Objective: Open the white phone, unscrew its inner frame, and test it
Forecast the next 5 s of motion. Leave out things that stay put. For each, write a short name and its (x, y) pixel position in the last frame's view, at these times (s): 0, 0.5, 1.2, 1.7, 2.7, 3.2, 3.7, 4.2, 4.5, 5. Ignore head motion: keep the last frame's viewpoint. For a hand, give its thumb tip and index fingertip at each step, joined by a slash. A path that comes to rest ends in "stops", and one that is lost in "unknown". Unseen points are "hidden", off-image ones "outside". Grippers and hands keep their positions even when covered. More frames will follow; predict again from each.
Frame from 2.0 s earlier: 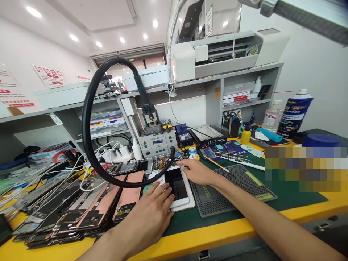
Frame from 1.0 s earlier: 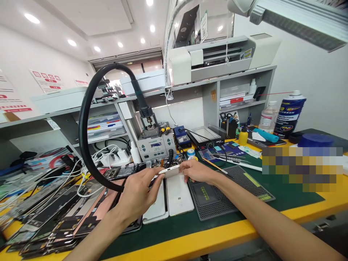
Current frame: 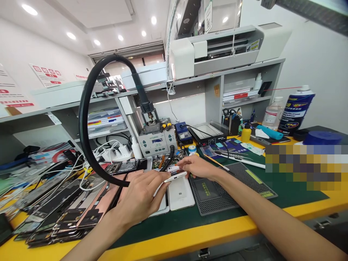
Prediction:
white phone with black screen: (175, 175) (175, 175) (171, 171) (163, 166) (175, 189) (177, 187) (178, 192) stops
white Mi phone with chipped corner: (161, 201) (161, 201) (161, 201) (161, 201) (161, 201) (161, 201) (155, 193) (149, 198) (147, 199) (147, 208)
left hand: (166, 184)/(174, 178) (166, 185)/(173, 179) (164, 178)/(168, 172) (152, 174)/(157, 166) (157, 204)/(167, 196) (174, 213)/(180, 204) (153, 208)/(154, 195) (156, 214)/(159, 194) (159, 215)/(160, 191) (158, 229)/(163, 208)
right hand: (182, 168)/(177, 167) (182, 169)/(176, 167) (183, 162)/(181, 161) (183, 162)/(182, 161) (184, 163)/(182, 160) (183, 163)/(182, 160) (181, 165)/(178, 165) (179, 167)/(176, 168) (178, 168)/(176, 169) (178, 170)/(175, 171)

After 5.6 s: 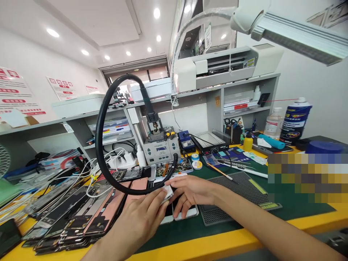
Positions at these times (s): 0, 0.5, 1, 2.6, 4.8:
white Mi phone with chipped corner: (169, 193) (182, 183) (189, 172) (190, 170) hidden
left hand: (166, 205)/(169, 194) (156, 212)/(176, 196) (164, 214)/(170, 200) (146, 205)/(156, 197) unknown
right hand: (170, 184)/(165, 188) (180, 180)/(174, 176) (185, 163)/(184, 166) (189, 169)/(185, 165) (187, 161)/(182, 159)

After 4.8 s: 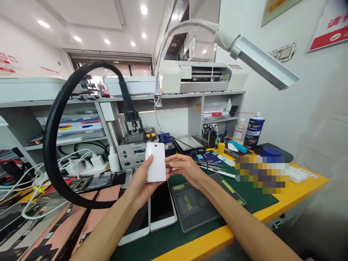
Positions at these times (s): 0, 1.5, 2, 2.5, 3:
white phone with black screen: (162, 206) (156, 202) (156, 204) (139, 216) (130, 216)
white Mi phone with chipped corner: hidden (131, 161) (131, 157) (132, 157) (123, 154)
right hand: (168, 165)/(162, 163) (154, 245)/(149, 199) (151, 241)/(156, 198) (133, 254)/(138, 210) (123, 243)/(130, 206)

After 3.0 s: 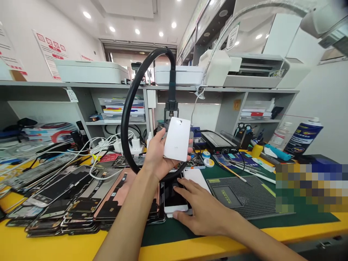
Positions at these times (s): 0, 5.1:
white phone with black screen: (175, 196) (166, 186)
white Mi phone with chipped corner: (177, 139) (241, 199)
left hand: (167, 129)/(186, 131) (106, 219)/(121, 199)

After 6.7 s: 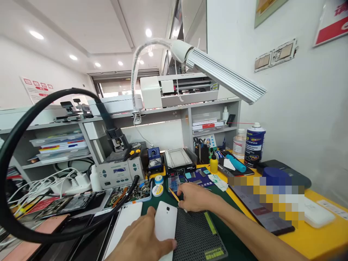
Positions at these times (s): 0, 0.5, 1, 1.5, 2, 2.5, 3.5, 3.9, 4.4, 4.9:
white Mi phone with chipped corner: (165, 228) (156, 216) (146, 205) (147, 204) (147, 205) (148, 208) stops
thin wooden-handled brush: (177, 199) (181, 189) (191, 174) (184, 182) stops
bunch of thin white and metal tools: (206, 200) (206, 200) (206, 200) (206, 200) (204, 193) (189, 178) (187, 183) (188, 184) (189, 186) (179, 183)
right hand: (177, 203)/(180, 199) (183, 193)/(184, 195) (194, 178)/(197, 179) (200, 191)/(203, 192) (210, 198)/(211, 197) (194, 178)/(194, 179) (199, 186)/(197, 186) (204, 192)/(200, 188) (205, 192)/(201, 189) (188, 184)/(192, 185)

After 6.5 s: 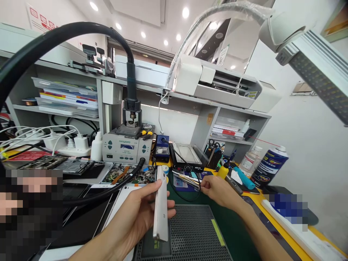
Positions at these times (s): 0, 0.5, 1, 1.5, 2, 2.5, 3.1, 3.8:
white Mi phone with chipped corner: (161, 204) (160, 199) (163, 206) (167, 209) (167, 209) (170, 212) (164, 206) (172, 211)
bunch of thin white and metal tools: (188, 180) (197, 182) stops
left hand: (162, 181)/(166, 187) (164, 181)/(162, 172) (168, 191)/(165, 171) (171, 199)/(170, 173) (173, 201)/(171, 175) (173, 198)/(177, 182) (162, 179)/(183, 191) (172, 204)/(188, 191)
right hand: (204, 188)/(204, 190) (175, 204)/(172, 185) (163, 222)/(163, 187) (166, 227)/(164, 193) (165, 226)/(164, 195) (170, 210)/(170, 202) (177, 193)/(178, 210) (180, 190)/(180, 207)

